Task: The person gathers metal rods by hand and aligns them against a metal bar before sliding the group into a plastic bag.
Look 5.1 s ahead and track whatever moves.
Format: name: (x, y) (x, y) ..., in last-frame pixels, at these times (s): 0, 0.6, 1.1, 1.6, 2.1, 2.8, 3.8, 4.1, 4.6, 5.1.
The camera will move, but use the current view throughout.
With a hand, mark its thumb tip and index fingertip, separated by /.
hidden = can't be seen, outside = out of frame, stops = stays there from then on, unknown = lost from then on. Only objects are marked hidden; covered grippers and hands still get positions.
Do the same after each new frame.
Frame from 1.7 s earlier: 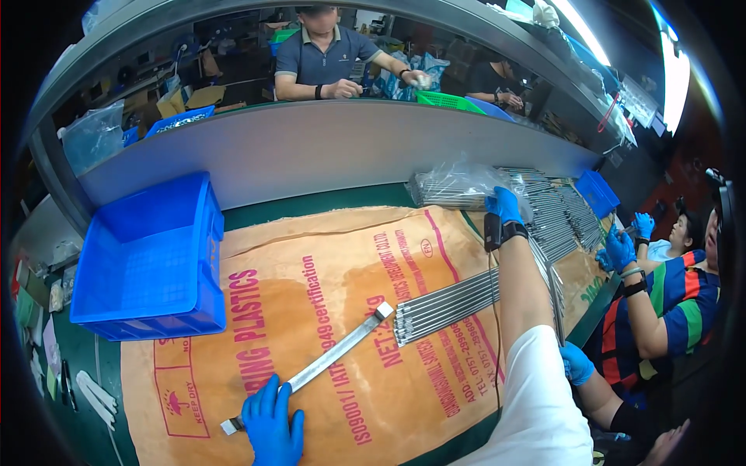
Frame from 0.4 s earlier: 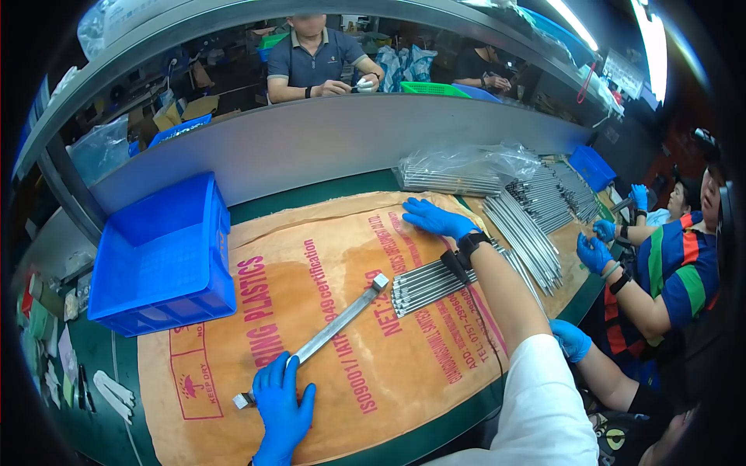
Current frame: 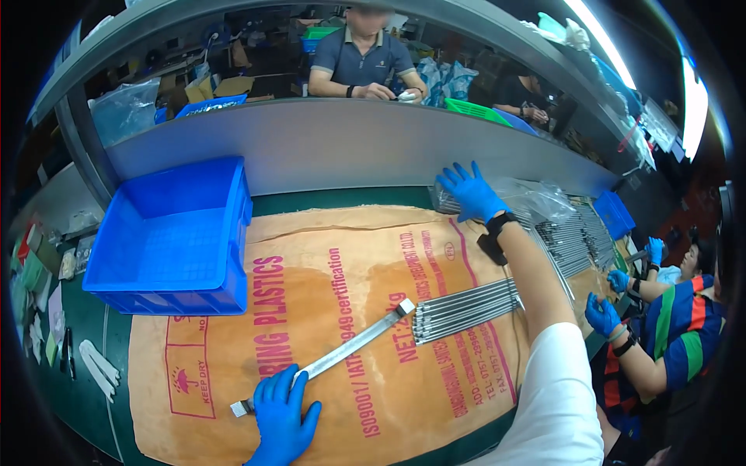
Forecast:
clear plastic bag: (507, 198) (504, 205) (497, 231) (512, 258) (493, 237) (468, 226) (502, 201) (473, 176) (333, 222) (323, 380)
flat metal bar with end blocks: (332, 358) (333, 356) (333, 360) (331, 376) (312, 384) (329, 387) (331, 381) (320, 383) (319, 389) (322, 395)
bundle of metal rods: (490, 202) (485, 201) (479, 220) (495, 232) (479, 220) (449, 222) (484, 219) (453, 206) (365, 280) (319, 384)
left hand: (314, 407)/(302, 374) (310, 406)/(299, 376) (310, 403)/(300, 371) (309, 379)/(298, 352) (290, 371)/(286, 356) (272, 411)/(264, 381) (314, 406)/(308, 380) (313, 407)/(307, 380) (315, 399)/(309, 373) (317, 388)/(309, 363)
right hand: (456, 209)/(444, 177) (452, 204)/(462, 200) (456, 241)/(460, 237) (452, 264)/(458, 253) (499, 271)/(509, 277) (507, 229)/(502, 222) (547, 169)/(540, 160) (518, 115)/(506, 118) (367, 154)/(349, 161) (396, 338)/(387, 317)

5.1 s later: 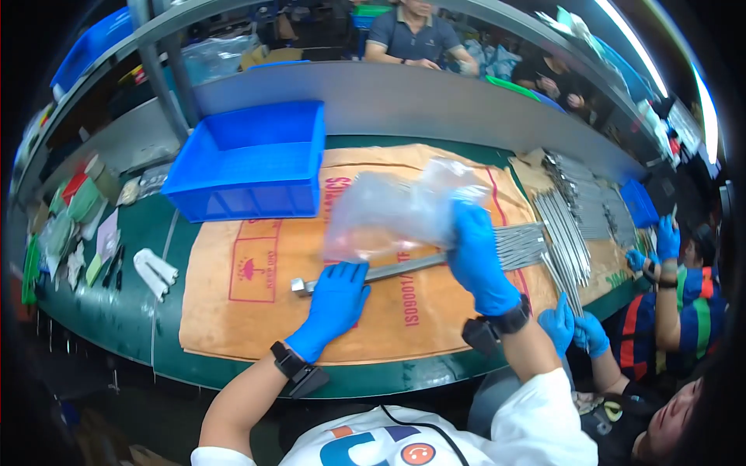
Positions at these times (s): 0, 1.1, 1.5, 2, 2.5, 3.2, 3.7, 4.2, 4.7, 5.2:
clear plastic bag: (402, 210) (395, 161) (377, 186) (403, 199) (394, 199) (390, 192) (396, 178) (394, 188) (396, 183) (403, 143)
flat metal bar with end blocks: (379, 274) (384, 299) stops
bundle of metal rods: (390, 233) (396, 219) (365, 252) (393, 245) (386, 223) (386, 226) (385, 209) (386, 217) (383, 212) (386, 203)
left hand: (366, 290)/(363, 267) (364, 183)/(374, 203) (324, 211)/(336, 221) (366, 177)/(354, 164) (308, 246)/(304, 260) (307, 239)/(310, 255) (295, 217)/(299, 228) (321, 220)/(324, 251) (321, 221)/(323, 248) (281, 124)/(303, 146)
right hand: (445, 216)/(438, 207) (430, 189)/(431, 195) (424, 227)/(422, 238) (435, 157)/(442, 160) (467, 260)/(471, 269) (468, 250)/(467, 262) (486, 222)/(488, 235) (473, 237)/(470, 257) (462, 219)/(458, 244) (539, 118)/(538, 155)

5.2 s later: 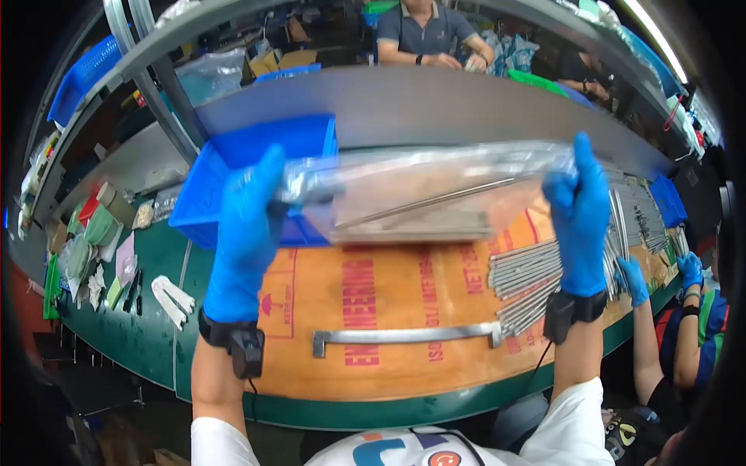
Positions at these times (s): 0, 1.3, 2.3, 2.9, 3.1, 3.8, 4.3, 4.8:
clear plastic bag: (417, 189) (173, 213) (194, 296) (169, 286) (165, 274) (164, 291) stops
flat metal bar with end blocks: (408, 336) (408, 336) (408, 336) (408, 336) (408, 336) (408, 336) (401, 331) (404, 311)
metal rod: (425, 202) (429, 303) (426, 278) hidden hidden hidden hidden hidden
metal rod: hidden (396, 154) (396, 154) (396, 154) (402, 157) (420, 276) hidden hidden
left hand: (275, 162)/(305, 183) (57, 257)/(65, 221) (227, 337)/(173, 294) (211, 330)/(198, 303) (191, 306)/(184, 282) (243, 338)/(233, 313) (338, 343)/(332, 321) (330, 317)/(323, 301)
right hand: (579, 129)/(579, 176) (441, 319)/(450, 283) (447, 282)/(439, 273) (403, 173)/(399, 168) (405, 154)/(403, 152) (433, 274)/(414, 268) (442, 339)/(444, 324) (435, 314)/(436, 299)

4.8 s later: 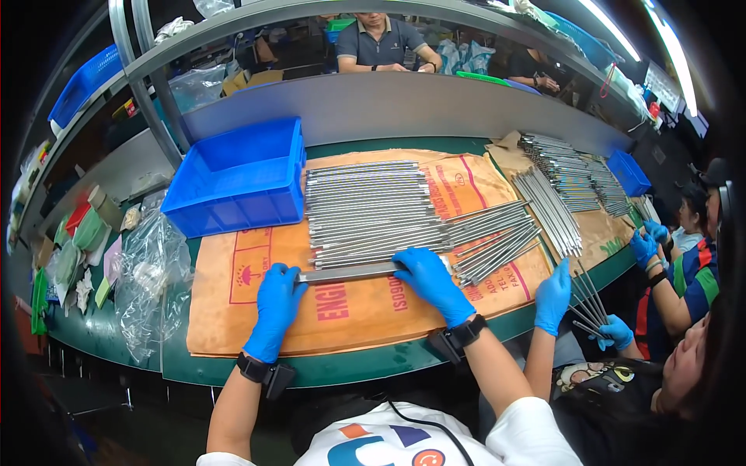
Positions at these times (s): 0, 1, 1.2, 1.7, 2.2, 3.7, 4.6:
flat metal bar with end blocks: (367, 270) (376, 292) (370, 294) (372, 281) (369, 284) (372, 285) (379, 283)
metal rod: hidden hidden hidden hidden (381, 268) (369, 282) (370, 296)
left hand: (303, 286)/(296, 272) (309, 305)/(302, 290) (310, 308)/(301, 295) (302, 295)/(291, 282) (291, 304)/(276, 280) (352, 296)/(356, 287) (364, 278)/(367, 264)
right hand: (397, 273)/(395, 258) (409, 288)/(406, 277) (411, 277)/(409, 268) (403, 260)/(401, 258) (406, 263)/(408, 263) (385, 292)/(381, 281) (403, 274)/(400, 265)

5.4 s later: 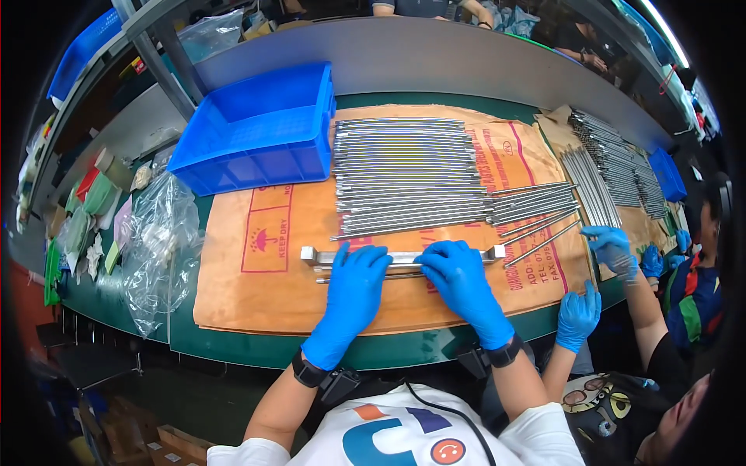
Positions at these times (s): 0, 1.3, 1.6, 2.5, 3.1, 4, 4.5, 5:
metal rod: (411, 228) (408, 254) (404, 257) (405, 270) (405, 270) hidden hidden hidden
metal rod: hidden hidden (417, 226) (416, 232) (406, 255) (406, 269) hidden hidden
metal rod: hidden hidden hidden hidden (419, 220) (418, 232) (403, 254) (397, 262)
left hand: (383, 273)/(388, 257) (388, 261)/(397, 245) (379, 265)/(389, 253) (393, 261)/(395, 243) (378, 263)/(388, 248) (389, 263)/(389, 242) (374, 266)/(383, 247) (374, 274)/(380, 257)
right hand: (423, 267)/(420, 258) (433, 257)/(432, 246) (423, 264)/(420, 252) (437, 238)/(436, 229) (418, 262)/(414, 250) (435, 236)/(433, 230) (412, 263)/(408, 251) (408, 270)/(404, 259)

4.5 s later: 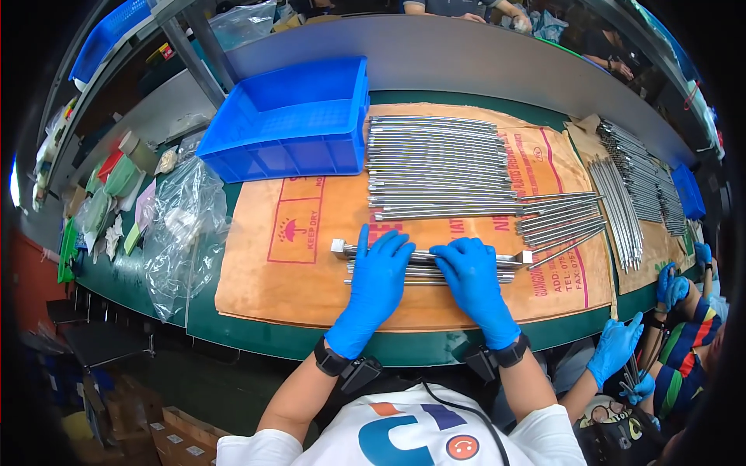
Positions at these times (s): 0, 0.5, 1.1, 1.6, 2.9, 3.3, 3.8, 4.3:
metal rod: (429, 253) (422, 260) (431, 268) hidden hidden hidden hidden hidden
metal rod: (448, 214) (448, 214) (444, 236) (427, 253) (434, 267) hidden hidden hidden
metal rod: hidden hidden hidden (444, 215) (444, 224) (428, 250) (426, 253) (431, 266)
left hand: (399, 263)/(409, 245) (399, 270)/(406, 254) (418, 263)/(419, 245) (405, 258)/(414, 242) (425, 270)/(424, 249) (406, 253)/(414, 235) (396, 260)/(409, 242) (411, 273)/(414, 255)
right hand: (437, 262)/(434, 250) (432, 269)/(430, 258) (460, 238)/(458, 229) (441, 259)/(436, 248) (465, 226)/(464, 215) (449, 255)/(446, 246) (437, 258)/(437, 248) (451, 239)/(450, 228)

